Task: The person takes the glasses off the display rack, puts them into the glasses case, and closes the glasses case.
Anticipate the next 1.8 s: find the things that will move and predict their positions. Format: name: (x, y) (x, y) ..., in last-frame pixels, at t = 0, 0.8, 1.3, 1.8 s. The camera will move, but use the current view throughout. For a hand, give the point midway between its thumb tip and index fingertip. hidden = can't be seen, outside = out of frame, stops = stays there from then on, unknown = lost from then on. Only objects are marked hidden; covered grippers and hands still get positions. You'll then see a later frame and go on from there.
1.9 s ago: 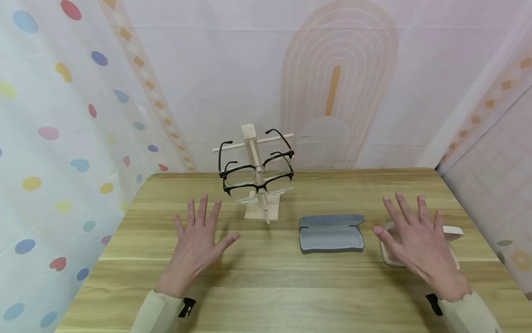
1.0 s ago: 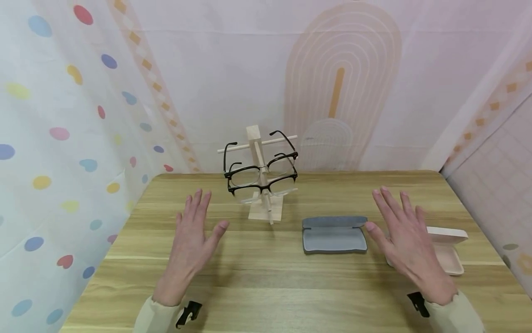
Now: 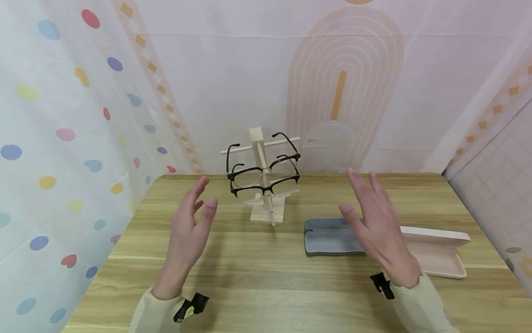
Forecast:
left hand: (200, 187) (204, 171) (211, 170) (214, 170)
right hand: (332, 186) (312, 161) (296, 149) (285, 147)

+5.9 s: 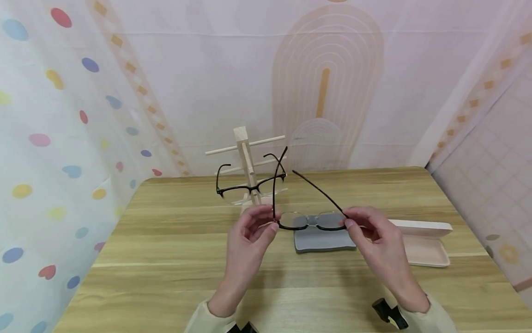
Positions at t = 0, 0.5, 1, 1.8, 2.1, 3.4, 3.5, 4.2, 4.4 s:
black browline glasses with metal bridge: (312, 219) (311, 223) (311, 225) (310, 226) stops
left hand: (264, 216) (264, 219) (265, 220) (265, 220) (265, 220) (267, 225) (267, 225) (268, 227) (268, 230)
right hand: (333, 217) (329, 223) (328, 227) stops

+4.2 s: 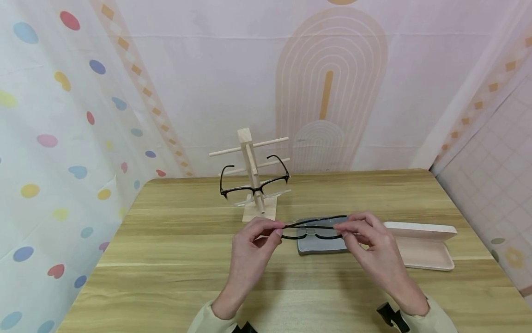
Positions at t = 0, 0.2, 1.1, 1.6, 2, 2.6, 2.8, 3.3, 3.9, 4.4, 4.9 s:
black browline glasses with metal bridge: (311, 231) (311, 231) (314, 231) (316, 231) (317, 231) (321, 231) (321, 231) (323, 234) stops
left hand: (271, 228) (271, 231) (275, 231) (275, 231) (276, 233) (278, 231) (279, 232) (282, 230) (283, 229) (285, 230) (286, 233)
right hand: (328, 230) (328, 229) (330, 228) (331, 230) (332, 232) (337, 230) stops

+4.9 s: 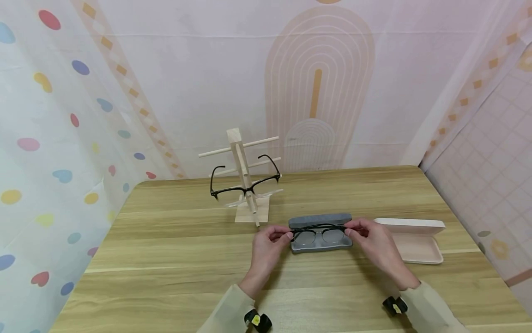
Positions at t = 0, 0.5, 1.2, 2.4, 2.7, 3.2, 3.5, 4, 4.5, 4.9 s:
left hand: (279, 232) (281, 232) (281, 234) (281, 233) (278, 234) (277, 222) (280, 216) (283, 217) (283, 223) (283, 228)
right hand: (332, 228) (333, 229) (332, 230) (332, 233) (336, 233) (340, 220) (334, 215) (330, 214) (327, 219) (328, 224)

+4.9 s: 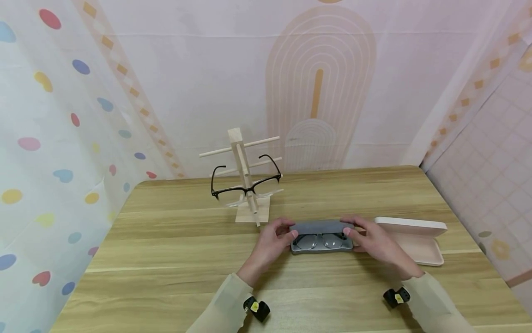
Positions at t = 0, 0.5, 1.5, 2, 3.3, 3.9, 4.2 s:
left hand: (284, 228) (284, 233) (285, 238) (285, 239) (238, 230) (202, 212) (194, 199)
right hand: (328, 224) (329, 229) (329, 233) (331, 233) (316, 222) (296, 208) (289, 196)

